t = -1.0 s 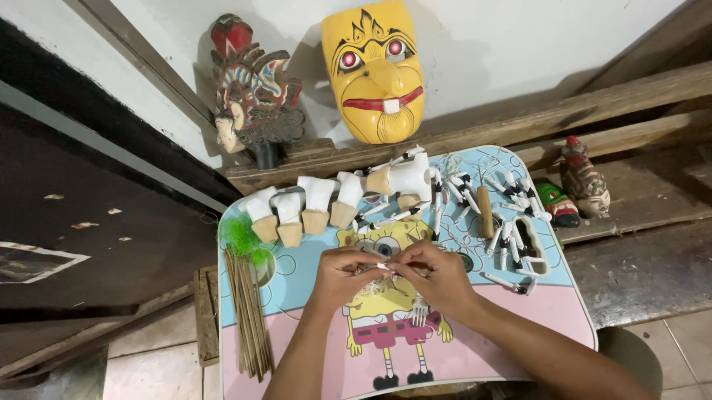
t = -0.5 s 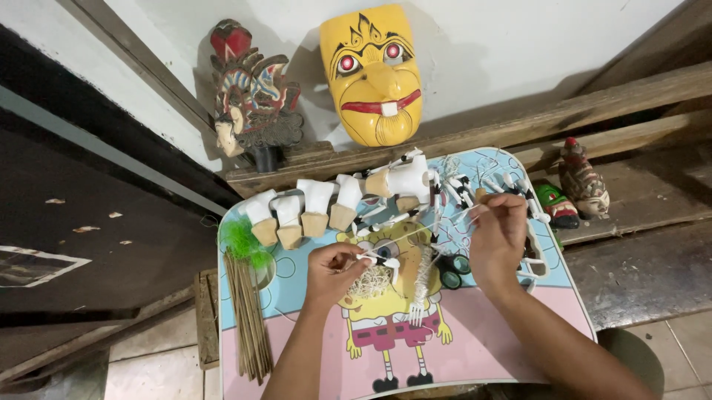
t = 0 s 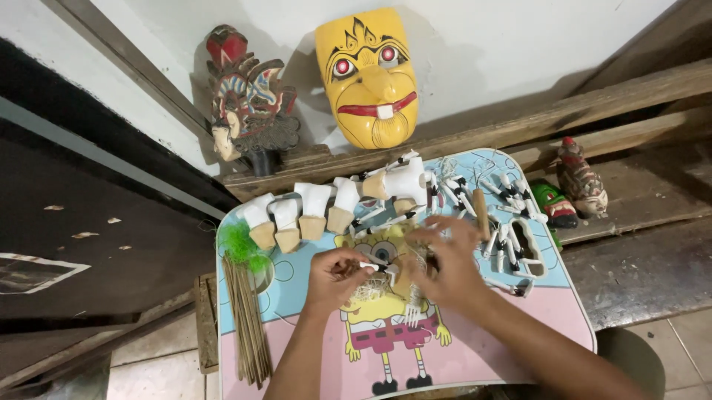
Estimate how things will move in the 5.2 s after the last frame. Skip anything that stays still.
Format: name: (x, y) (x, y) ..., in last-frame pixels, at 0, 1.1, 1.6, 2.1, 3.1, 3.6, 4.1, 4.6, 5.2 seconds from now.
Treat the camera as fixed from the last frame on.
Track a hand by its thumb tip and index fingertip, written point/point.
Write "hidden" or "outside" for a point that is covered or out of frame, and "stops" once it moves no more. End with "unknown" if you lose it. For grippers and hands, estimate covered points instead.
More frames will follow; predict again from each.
small white and black puppet arm: (379, 268) (395, 277) (389, 270) (380, 275) (385, 267) stops
thin cream string: (403, 253) (370, 259) (374, 259) hidden hidden hidden hidden hidden hidden
left hand: (374, 272)/(368, 263) (344, 259)/(352, 237) (367, 250)/(362, 226) (376, 260)/(376, 231) (374, 255)/(366, 232) (375, 254)/(379, 244) (376, 257)/(380, 252) stops
right hand: (403, 260)/(405, 239) (388, 280)/(382, 268) (383, 278)/(384, 269) (374, 285)/(370, 273) (381, 278)/(379, 265) (379, 282)/(378, 269) (380, 282)/(378, 268) (377, 284)/(374, 270) (378, 281)/(379, 268)

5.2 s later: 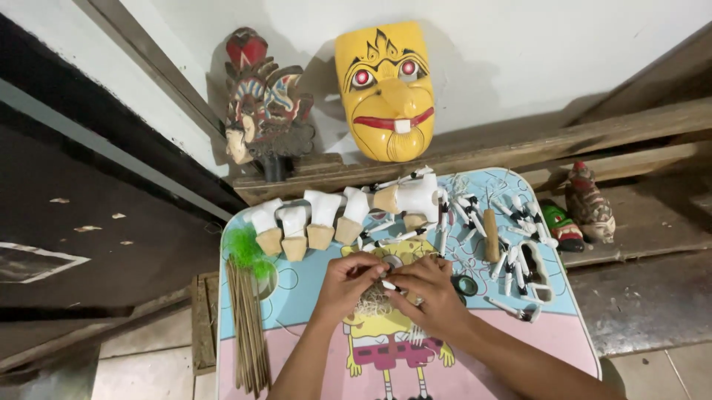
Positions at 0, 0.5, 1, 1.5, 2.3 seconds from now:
left hand: (385, 269)/(387, 266) (385, 270)/(388, 267) (385, 271)/(387, 268) (393, 283)/(390, 262) (385, 270)/(384, 262)
right hand: (385, 297)/(387, 284) (385, 293)/(385, 282) (386, 294)/(385, 279) (393, 279)/(395, 273) (404, 271)/(402, 254)

